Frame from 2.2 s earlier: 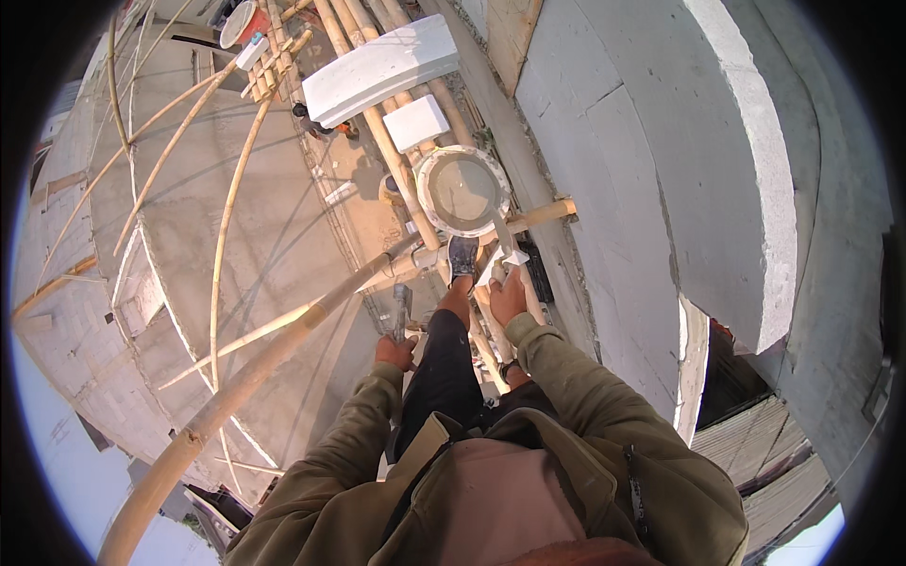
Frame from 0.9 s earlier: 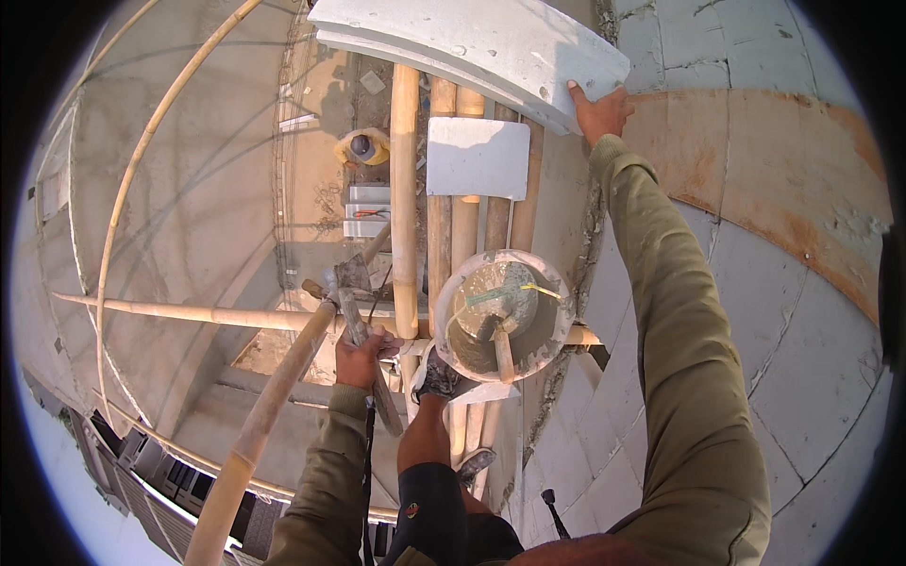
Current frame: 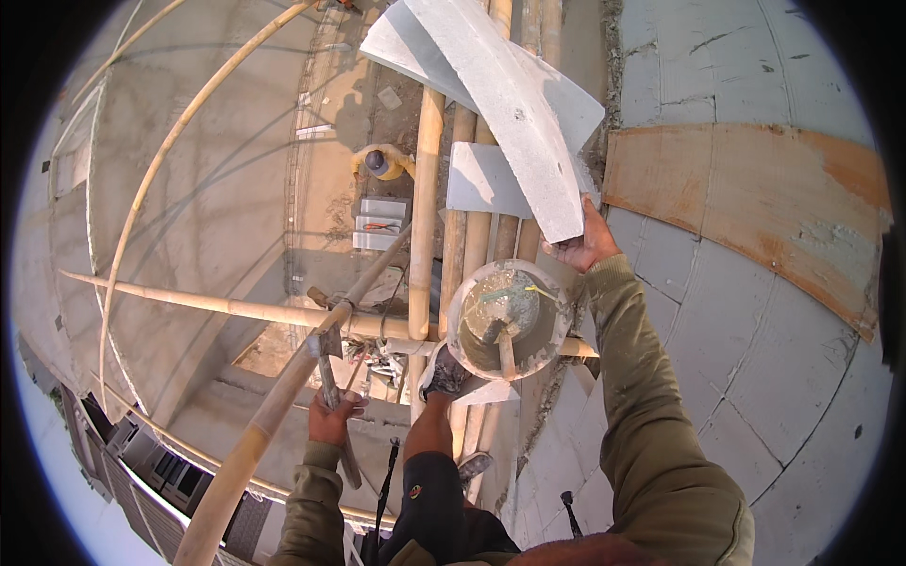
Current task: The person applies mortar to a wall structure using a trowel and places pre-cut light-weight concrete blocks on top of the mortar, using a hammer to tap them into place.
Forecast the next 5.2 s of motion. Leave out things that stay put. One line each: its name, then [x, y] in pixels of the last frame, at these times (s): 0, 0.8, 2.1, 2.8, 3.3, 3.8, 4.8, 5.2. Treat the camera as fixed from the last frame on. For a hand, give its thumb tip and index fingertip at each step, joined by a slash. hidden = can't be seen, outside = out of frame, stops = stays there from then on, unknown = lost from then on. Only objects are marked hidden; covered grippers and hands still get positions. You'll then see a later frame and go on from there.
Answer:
long white concrete block: [507, 110] [532, 139] outside outside [653, 548] [641, 534] [622, 529] [595, 540]
wooden-handled hatchet hammer: [328, 375] [467, 423] [260, 460] [288, 542] [314, 557] [297, 521] outside outside
left hand: [351, 394]/[348, 391] [499, 446]/[500, 445] [281, 481]/[272, 481] [302, 552]/[290, 548] outside/[310, 564] [307, 538]/[288, 531] outside outside
right hand: [583, 196]/[554, 203] [517, 86]/[569, 60] outside outside outside outside outside outside

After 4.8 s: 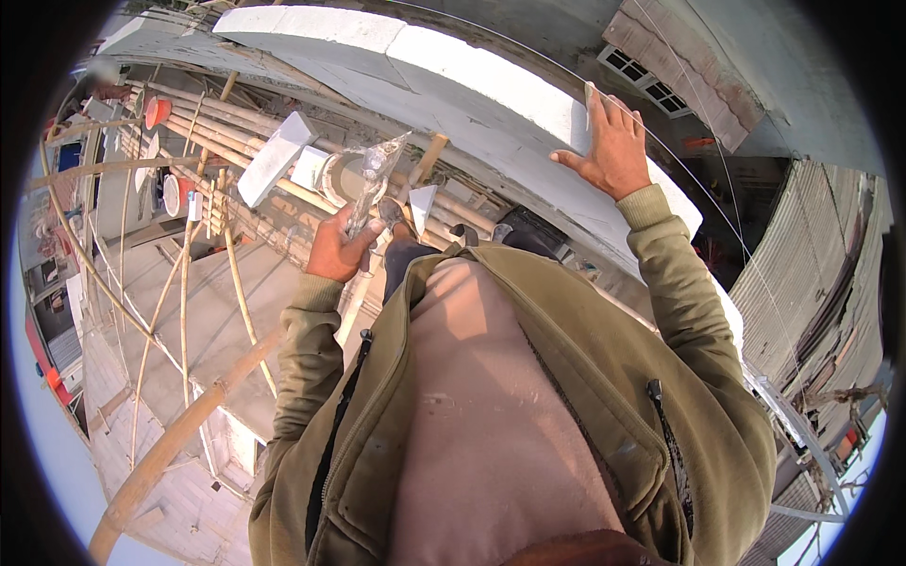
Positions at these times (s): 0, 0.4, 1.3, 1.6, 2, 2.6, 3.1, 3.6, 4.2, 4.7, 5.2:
long white concrete block: [524, 120] [574, 149] stops
wooden-handled hatchet hammer: [368, 191] [388, 94] [526, 184] [540, 186] [579, 220] [657, 325] [678, 287] [683, 296] [665, 295] [553, 190] [524, 80]
left hand: [378, 222]/[373, 219] [419, 100]/[432, 110] [403, 78]/[426, 34] [408, 71]/[429, 27] [402, 68]/[426, 26] [399, 70]/[423, 29] [398, 72]/[424, 27] [394, 66]/[418, 25] [394, 64]/[414, 28] [406, 63]/[424, 26] [423, 70]/[439, 30]
right hand: [563, 145]/[591, 92] [424, 213]/[424, 166] [562, 228]/[570, 201] [569, 230]/[578, 206] [599, 265]/[611, 243] [659, 328]/[651, 325] [682, 292]/[675, 288] [683, 299]/[678, 292] [654, 301]/[651, 306] [571, 256]/[586, 215] [556, 142]/[558, 97]

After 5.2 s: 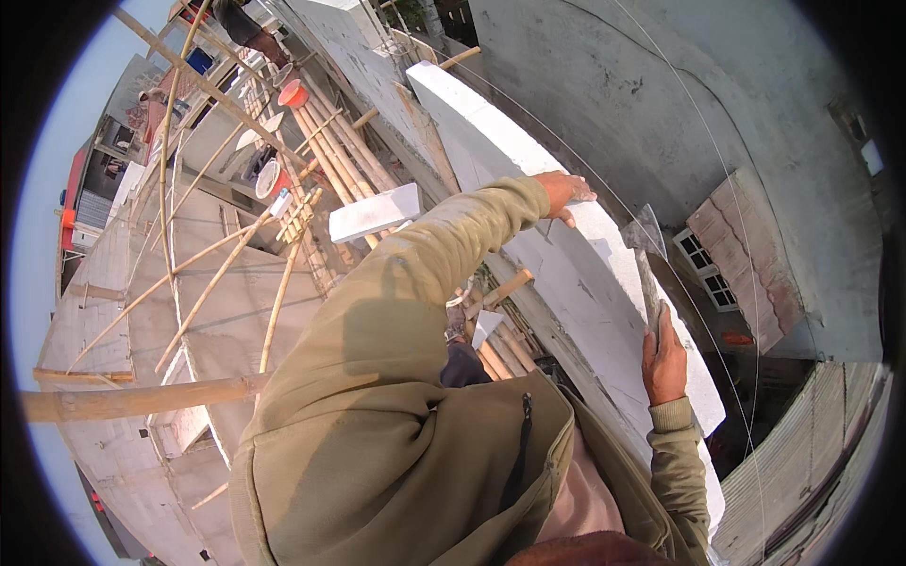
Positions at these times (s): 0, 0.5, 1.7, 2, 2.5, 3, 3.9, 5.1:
wooden-handled hatchet hammer: [647, 276] [542, 279] [381, 241] [474, 257] [567, 335] [564, 326] [500, 263] [491, 320]
left hand: [569, 225]/[594, 196] [458, 271]/[450, 268] [397, 256]/[409, 250] [367, 378]/[365, 388] [358, 389]/[357, 378] [315, 378]/[296, 407] [288, 391]/[298, 406] [358, 354]/[362, 361]
right hand: [649, 333]/[665, 300] [552, 330]/[562, 318] [404, 276]/[400, 261] [490, 296]/[491, 273] [571, 354]/[585, 349] [570, 342]/[586, 340] [505, 281]/[513, 282] [510, 317]/[526, 316]

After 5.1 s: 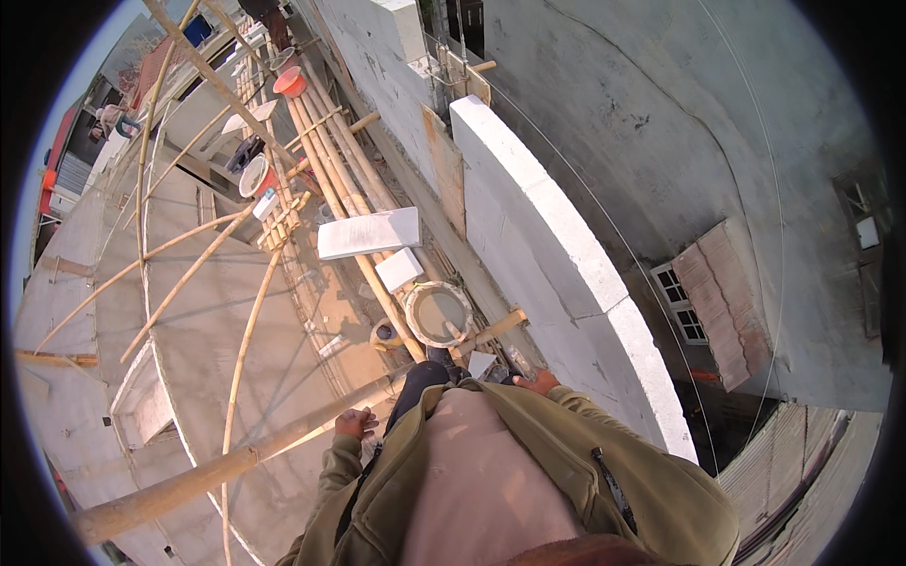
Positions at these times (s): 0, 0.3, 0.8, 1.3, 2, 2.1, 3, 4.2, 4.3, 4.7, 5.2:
wooden-handled hatchet hammer: [503, 375] [503, 365] [503, 345] [438, 400] [430, 398] [410, 392] [371, 423] [442, 418] [444, 429] [441, 437] hidden
metal mortar trowel: [452, 330] [452, 330] [452, 330] [458, 315] [459, 321] [458, 317] [502, 109] [464, 290] [456, 304] [448, 321] [551, 226]
left hand: [368, 403]/[371, 409] [387, 428]/[382, 437] [446, 363]/[450, 372] [448, 393]/[451, 391] [427, 383]/[432, 386] [403, 372]/[411, 374] [386, 437]/[381, 441] [447, 427]/[436, 432] [448, 437]/[438, 440] [445, 442]/[436, 445] [403, 388]/[394, 392]
right hand: [524, 377]/[536, 373] [540, 387]/[546, 389] [502, 363]/[510, 357] [457, 324]/[462, 323] [463, 331]/[470, 331] [469, 330]/[474, 330] [513, 130]/[523, 121] [473, 305]/[475, 293] [463, 314]/[465, 304] [455, 327]/[460, 326] [568, 291]/[570, 278]

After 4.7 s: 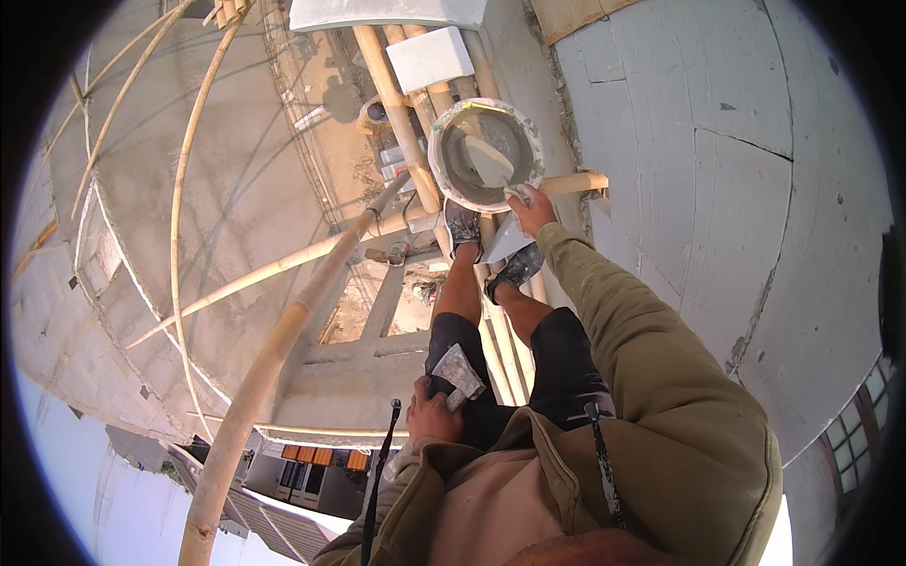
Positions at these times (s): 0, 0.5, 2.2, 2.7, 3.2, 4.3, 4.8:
wooden-handled hatchet hammer: [456, 385] hidden [440, 331] [463, 352] [477, 336] [546, 361] [324, 335]
metal mortar trowel: [501, 173] [856, 361] [540, 169] stops
left hand: [461, 398]/[447, 396] [409, 290]/[392, 285] [445, 346]/[433, 344] [470, 357]/[455, 355] [476, 348]/[466, 344] [522, 201]/[621, 190] [254, 295]/[281, 270]
right hand: [516, 195]/[521, 192] [787, 504]/[803, 470] [524, 128]/[544, 106] [453, 66]/[435, 30] [456, 73]/[442, 28] unknown

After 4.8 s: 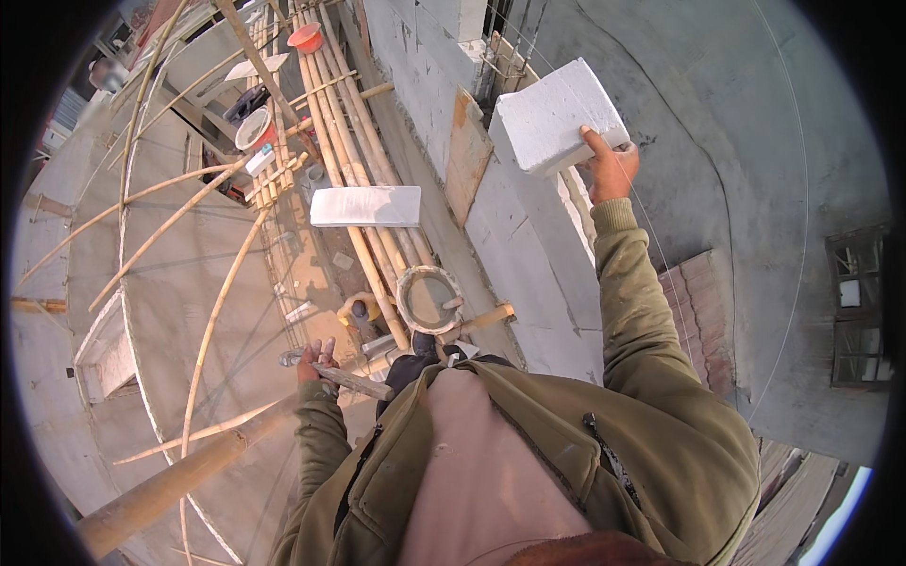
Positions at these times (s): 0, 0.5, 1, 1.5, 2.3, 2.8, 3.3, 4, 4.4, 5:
short white concrete block: [561, 116] [540, 79] stops
wooden-handled hatchet hammer: [337, 375] [332, 418] [331, 407] [325, 365] [681, 250] [647, 110] [606, 70] [608, 68] [601, 74] [609, 82]
left hand: [305, 342]/[317, 339] [303, 391]/[315, 386] [299, 372]/[313, 369] [294, 327]/[311, 329] [510, 199]/[482, 155] [537, 127]/[500, 49] [540, 135]/[498, 58] [535, 138]/[497, 60] stops
right hand: [585, 128]/[606, 132] [550, 94]/[588, 86] [550, 100]/[589, 92] [552, 108]/[602, 100] [654, 329]/[651, 283] [670, 158]/[677, 124] [627, 112]/[626, 89] [631, 102]/[630, 80] [624, 106]/[620, 77] [626, 115]/[620, 101]

